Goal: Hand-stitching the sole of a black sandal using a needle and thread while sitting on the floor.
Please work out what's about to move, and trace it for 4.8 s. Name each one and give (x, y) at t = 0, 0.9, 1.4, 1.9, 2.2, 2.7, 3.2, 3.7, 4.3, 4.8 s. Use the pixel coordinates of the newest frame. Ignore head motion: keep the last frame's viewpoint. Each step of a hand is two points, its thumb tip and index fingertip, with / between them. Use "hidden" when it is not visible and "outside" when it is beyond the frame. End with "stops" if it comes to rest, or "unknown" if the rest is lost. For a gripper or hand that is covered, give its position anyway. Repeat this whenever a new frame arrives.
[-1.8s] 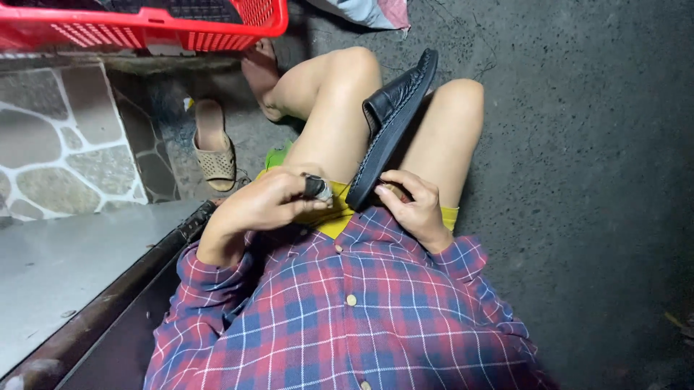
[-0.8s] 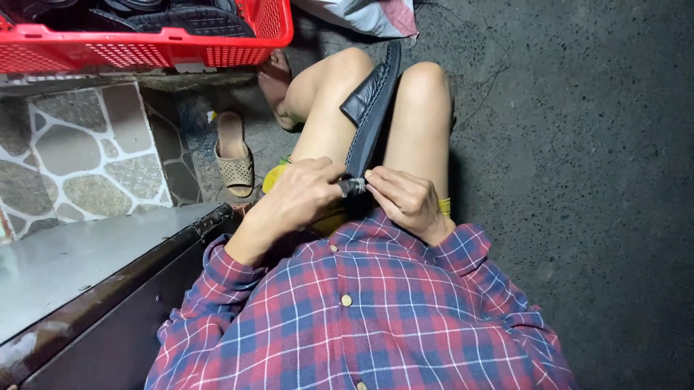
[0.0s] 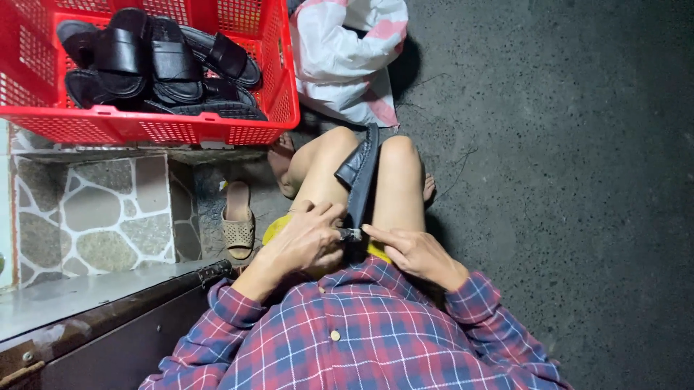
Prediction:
black slide sandal: (361, 179) (350, 167) (347, 164) (345, 163) (345, 162) (344, 162) (346, 163) (342, 175) (343, 163) (343, 158)
wooden-handled stitching needle (awl): (374, 238) (373, 226) (365, 225) (366, 228) (374, 228) (364, 226) (362, 210) (449, 262) (407, 240) (367, 224)
left hand: (344, 256)/(330, 247) (336, 223)/(323, 187) (337, 222)/(326, 187) (335, 222)/(325, 187) (335, 222)/(325, 187) (339, 223)/(329, 188) (349, 223)/(343, 189) (341, 226)/(338, 187) (339, 221)/(331, 180) (337, 218)/(330, 179)
right hand: (388, 247)/(364, 227) (374, 228)/(365, 219) (364, 225)/(354, 218) (364, 228)/(357, 223) (371, 228)/(365, 223) (360, 226)/(354, 219) (351, 210)/(347, 203) (477, 234)/(469, 245) (405, 241)/(398, 233) (362, 223)/(357, 221)

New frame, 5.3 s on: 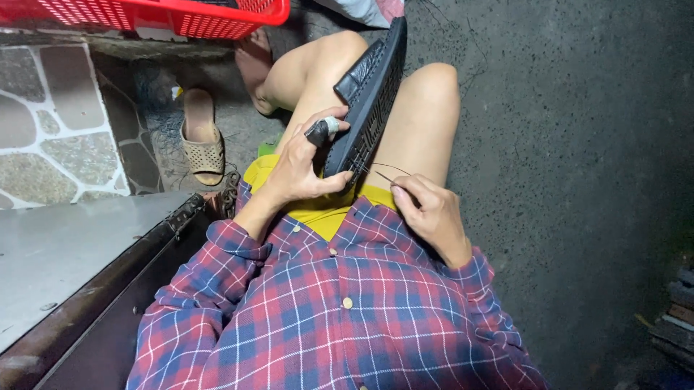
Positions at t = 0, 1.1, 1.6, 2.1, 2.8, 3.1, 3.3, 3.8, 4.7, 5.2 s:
black slide sandal: (368, 100) (371, 103) (376, 107) (402, 113) (394, 63) (378, 33) (370, 14) outside outside (369, 3)
wooden-handled stitching needle (awl): (397, 187) (503, 223) (394, 185) (420, 177) (504, 54) outside outside outside outside outside
left hand: (355, 179)/(350, 126) (366, 193)/(354, 120) (370, 198)/(361, 128) (391, 218)/(401, 147) (312, 7)/outside (292, 13)/(285, 2) (285, 2)/outside outside outside outside
right hand: (395, 188)/(391, 186) (567, 204)/(563, 196) (377, 183)/(372, 179) (394, 182)/(405, 162) (482, 57)/(466, 46) outside outside outside outside outside

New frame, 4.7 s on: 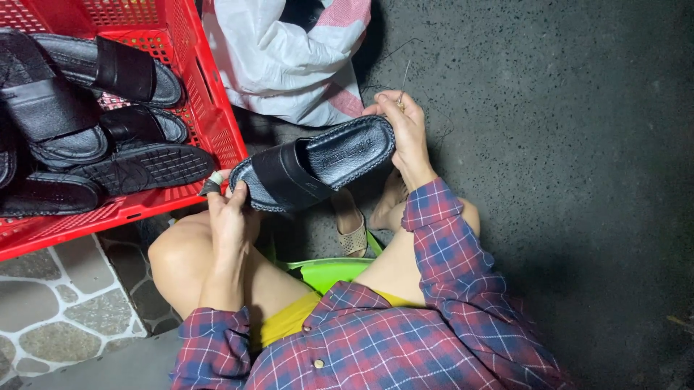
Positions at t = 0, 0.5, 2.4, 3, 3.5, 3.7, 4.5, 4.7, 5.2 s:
wooden-handled stitching needle (awl): (399, 104) (403, 101) (318, 160) (325, 150) (328, 156) (331, 155) (324, 164) stops
left hand: (242, 182)/(230, 173) (216, 182)/(227, 174) (236, 180)/(231, 176) (345, 206)/(347, 203) (345, 208)/(338, 184) (346, 216)/(340, 195) (344, 215)/(341, 194) (346, 223)/(343, 197) (345, 218)/(341, 197)
right hand: (379, 97)/(375, 96) (384, 96)/(386, 92) (317, 172)/(312, 154) (325, 158)/(330, 150) (328, 168)/(330, 152) (330, 169)/(332, 151) (327, 179)/(324, 160) stops

